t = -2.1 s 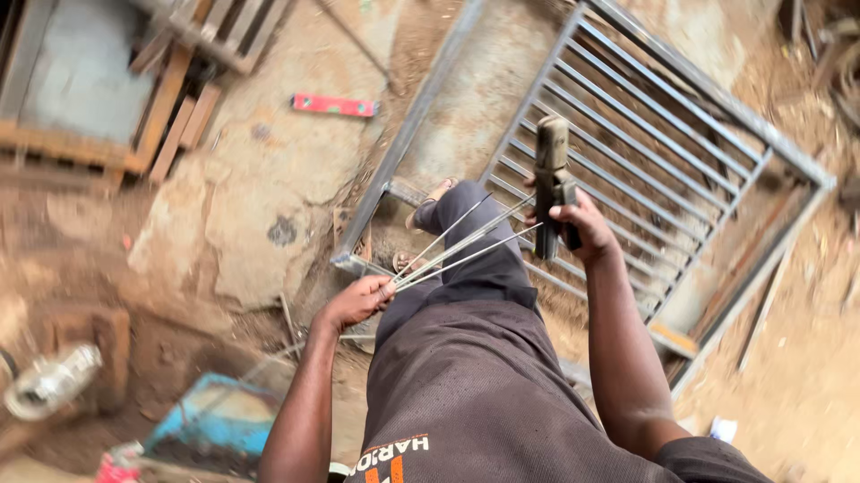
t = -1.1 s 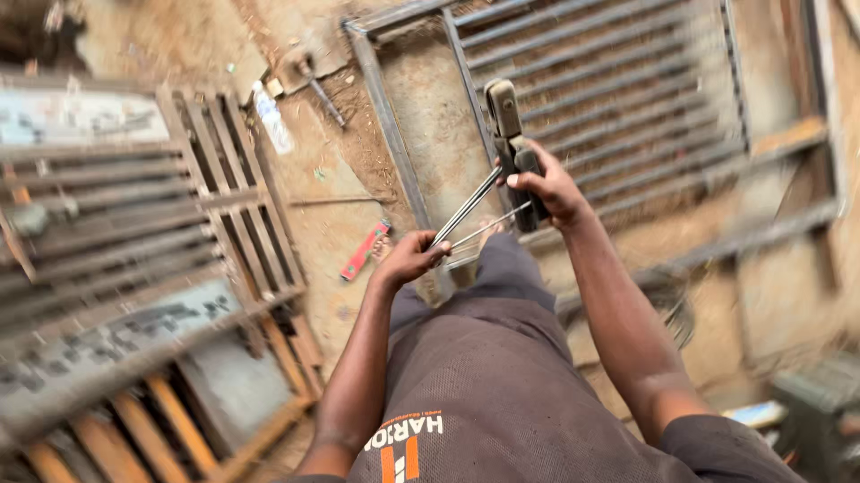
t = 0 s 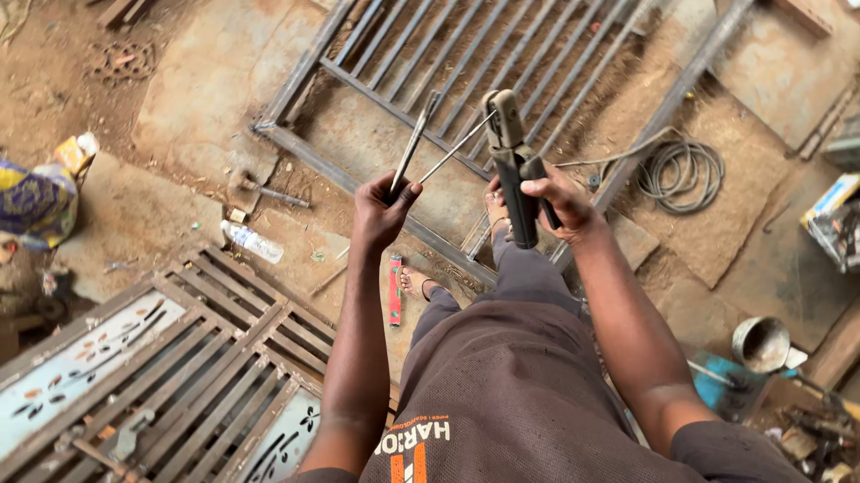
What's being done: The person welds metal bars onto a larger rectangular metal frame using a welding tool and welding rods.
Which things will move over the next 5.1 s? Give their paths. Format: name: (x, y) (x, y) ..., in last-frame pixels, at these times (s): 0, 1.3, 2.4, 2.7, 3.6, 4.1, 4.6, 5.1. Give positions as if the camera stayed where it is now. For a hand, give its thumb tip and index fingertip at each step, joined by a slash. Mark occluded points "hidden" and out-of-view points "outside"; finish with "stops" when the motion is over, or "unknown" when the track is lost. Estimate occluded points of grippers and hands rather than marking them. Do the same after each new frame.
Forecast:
welding electrode holder: (513, 164) (738, 64) outside outside outside outside outside outside
bunch of welding rods: (410, 148) (643, 31) outside outside outside outside stops
single welding rod: (456, 149) (693, 27) outside outside outside outside outside outside
left hand: (418, 184)/(409, 200) (658, 35)/(645, 39) outside outside outside outside stops
right hand: (528, 188)/(502, 165) (733, 83)/(731, 73) outside outside outside outside outside outside

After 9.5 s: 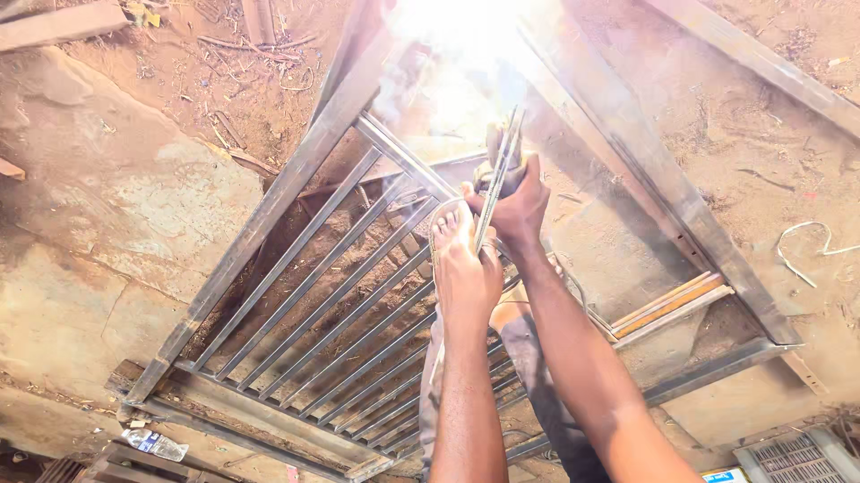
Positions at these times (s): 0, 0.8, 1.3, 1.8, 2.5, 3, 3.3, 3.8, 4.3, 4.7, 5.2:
left hand: (488, 232)/(456, 201) (490, 232)/(457, 197) (489, 232)/(458, 200) (491, 230)/(461, 201) (490, 233)/(471, 217) (488, 237)/(458, 207) (490, 232)/(461, 200) (491, 233)/(460, 204) (490, 233)/(461, 205) (489, 228)/(459, 199) (492, 229)/(461, 195)

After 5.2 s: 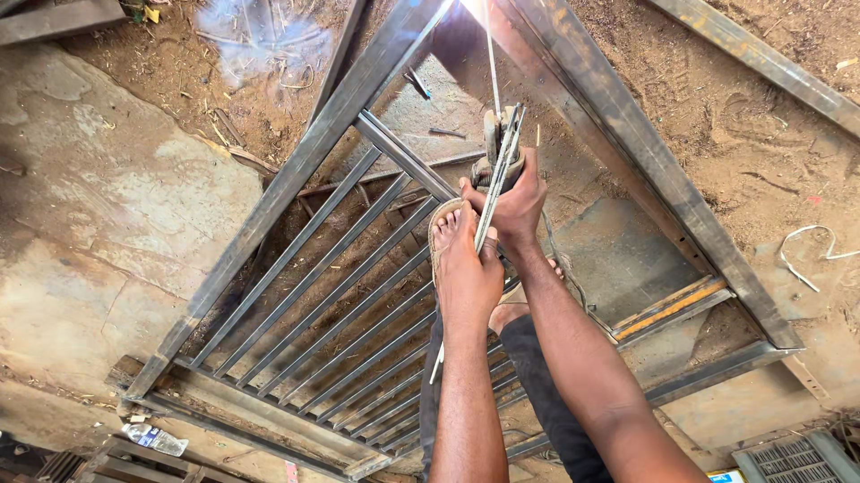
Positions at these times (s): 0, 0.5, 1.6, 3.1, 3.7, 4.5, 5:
welding electrode holder: (499, 154) (498, 155) (499, 227) (405, 266) (461, 241) (454, 232) (480, 212)
bunch of welding rods: (480, 240) (480, 241) (434, 295) (417, 354) (412, 353) (413, 359) (409, 374)
single welding rod: (492, 58) (491, 67) (449, 135) (368, 208) (419, 174) (396, 168) (405, 151)
left hand: (491, 232)/(460, 197) (490, 238)/(461, 204) (444, 296)/(442, 282) (414, 362)/(410, 357) (410, 361)/(409, 354) (409, 367)/(411, 357) (400, 378)/(407, 368)
right hand: (462, 180)/(501, 163) (464, 183)/(500, 162) (466, 260)/(501, 224) (396, 288)/(412, 259) (443, 253)/(459, 227) (432, 246)/(452, 227) (464, 210)/(473, 195)

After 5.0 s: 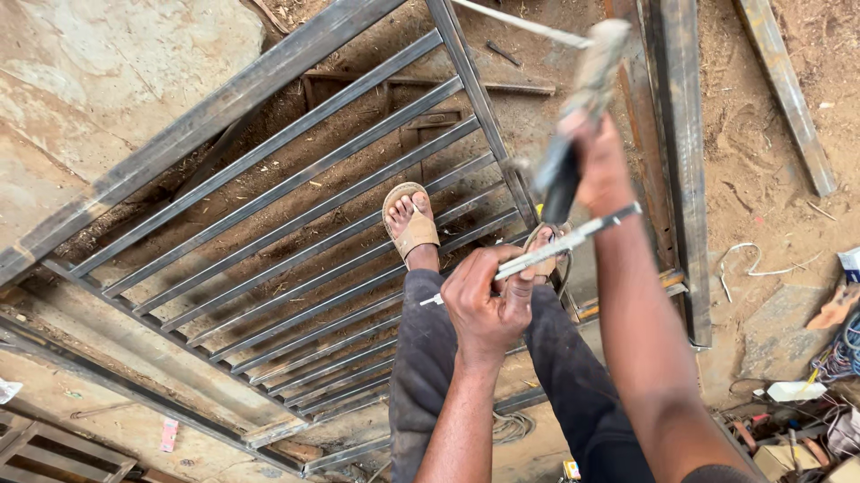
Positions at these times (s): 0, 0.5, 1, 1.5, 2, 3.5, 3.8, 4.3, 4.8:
welding electrode holder: (580, 118) (441, 170) (629, 136) (577, 84) (608, 44) (609, 40) (610, 68) (467, 186) (458, 166)
bunch of welding rods: (535, 256) (540, 289) (558, 267) (559, 255) (568, 244) (572, 240) (572, 240) (571, 243) (558, 245)
single welding rod: (519, 21) (408, 60) (611, 25) (592, 6) outside outside outside (444, 75) (440, 69)
left hand: (536, 255)/(519, 255) (553, 283)/(528, 266) (554, 267)/(532, 263) (561, 257)/(541, 254) (577, 246)/(556, 247) (582, 244)/(560, 244) (579, 244)/(559, 244) (573, 247)/(552, 249) (561, 251)/(537, 252)
right hand: (573, 107)/(568, 102) (425, 201)/(457, 162) (612, 143)/(620, 129) (539, 112)/(577, 104) (564, 75)/(599, 54) (559, 67)/(601, 63) (565, 88)/(599, 67) (455, 208)/(488, 189) (447, 191)/(479, 172)

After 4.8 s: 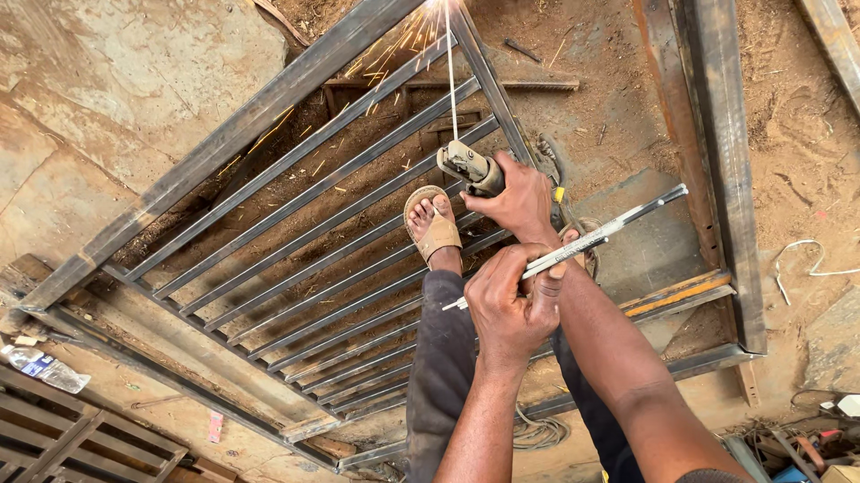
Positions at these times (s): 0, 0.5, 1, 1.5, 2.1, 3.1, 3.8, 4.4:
welding electrode holder: (473, 169) (468, 169) (466, 167) (464, 166) (508, 193) (507, 177) stops
single welding rod: (451, 72) (447, 81) (444, 82) (443, 87) (474, 91) (481, 113) (474, 90) (476, 92)
right hand: (462, 194)/(495, 174) (457, 196)/(485, 169) (454, 196)/(481, 166) (451, 196)/(482, 164) (482, 218)/(517, 180) (479, 205)/(509, 181) (483, 205)/(510, 171) (482, 205)/(509, 172)

